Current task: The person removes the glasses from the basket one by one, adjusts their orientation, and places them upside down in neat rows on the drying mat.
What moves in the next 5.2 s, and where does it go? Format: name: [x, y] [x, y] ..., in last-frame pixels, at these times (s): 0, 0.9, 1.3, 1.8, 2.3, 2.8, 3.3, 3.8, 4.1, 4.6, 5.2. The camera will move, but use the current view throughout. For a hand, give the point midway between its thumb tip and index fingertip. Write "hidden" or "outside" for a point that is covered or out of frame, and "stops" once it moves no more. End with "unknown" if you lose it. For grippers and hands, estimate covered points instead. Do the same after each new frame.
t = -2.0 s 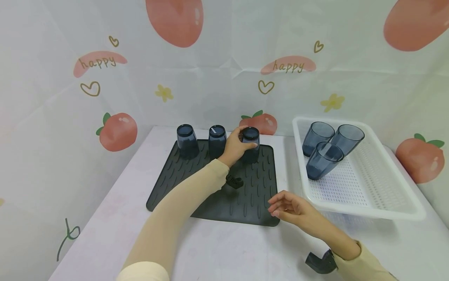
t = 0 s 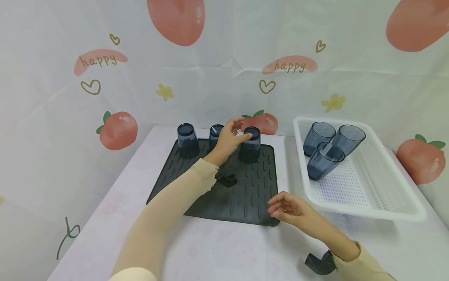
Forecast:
left hand: [245, 126] [250, 175] [252, 190] [251, 196] stops

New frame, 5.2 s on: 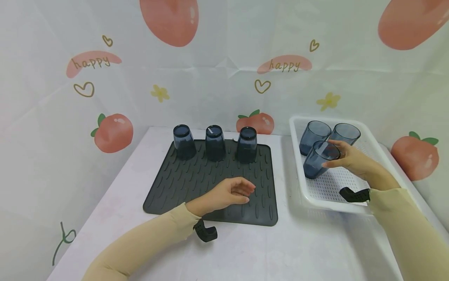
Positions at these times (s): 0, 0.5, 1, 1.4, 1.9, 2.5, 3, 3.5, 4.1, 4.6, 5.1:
blue translucent glass: [321, 159] [321, 160] [325, 162] [328, 155] [330, 147] [321, 144] [299, 154] [287, 160] [274, 167] [272, 168] [270, 169]
right hand: [326, 153] [325, 155] [326, 156] [331, 146] [334, 139] [334, 138] [316, 151] [303, 158] [291, 165] stops

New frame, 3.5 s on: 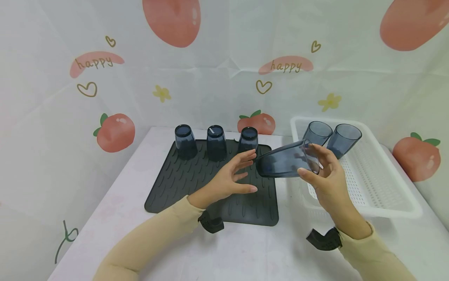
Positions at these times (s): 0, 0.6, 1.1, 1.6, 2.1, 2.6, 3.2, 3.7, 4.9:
blue translucent glass: [288, 161] [276, 168] [273, 168] [271, 170] [269, 171] [262, 172] [255, 171] [248, 173] [233, 173]
left hand: [254, 169] [258, 167] [258, 169] [257, 172] [254, 172] [248, 170] [241, 168] [239, 165] [229, 165]
right hand: [303, 158] [291, 166] [291, 167] [290, 168] [286, 172] [306, 162] [300, 170] [293, 178] [278, 202]

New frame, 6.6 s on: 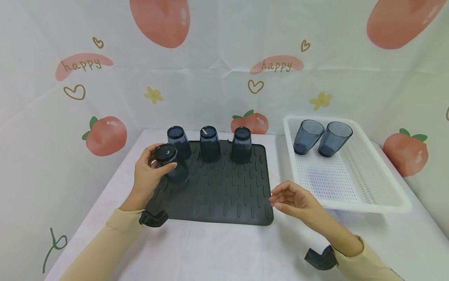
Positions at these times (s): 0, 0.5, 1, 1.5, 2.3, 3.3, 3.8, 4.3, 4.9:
blue translucent glass: [172, 163] [167, 170] [167, 173] stops
left hand: [165, 154] [160, 160] [161, 164] [161, 164] [161, 164] [159, 157] [167, 146] [202, 162] [224, 185]

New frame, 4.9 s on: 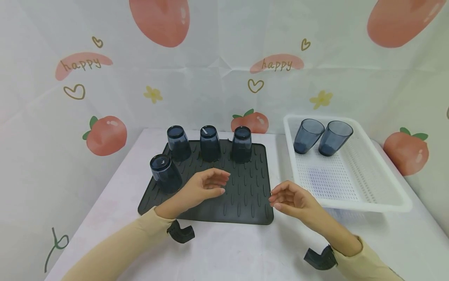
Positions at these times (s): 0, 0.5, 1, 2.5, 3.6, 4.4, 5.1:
left hand: [224, 184] [228, 197] [230, 201] stops
right hand: [273, 202] [272, 201] [284, 179] [349, 115] [344, 129] [343, 130] [340, 132]

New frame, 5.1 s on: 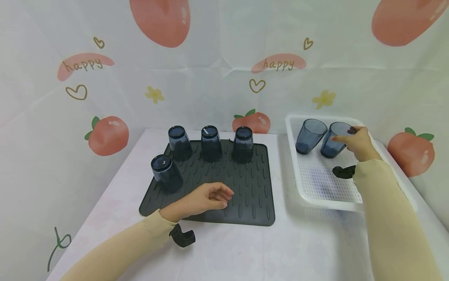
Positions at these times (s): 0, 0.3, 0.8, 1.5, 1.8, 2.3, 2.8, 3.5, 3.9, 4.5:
blue translucent glass: [337, 140] [337, 141] [342, 142] [355, 128] [355, 122] [332, 125] [304, 141] [272, 166] [260, 180] [256, 184]
left hand: [228, 202] [228, 202] [228, 201] [228, 202] [228, 201] [229, 201] [230, 201] [230, 201] [230, 194] [235, 187]
right hand: [343, 133] [342, 134] [348, 131] [363, 113] [366, 108] [347, 114] [317, 133] [286, 162] [274, 178] [271, 183]

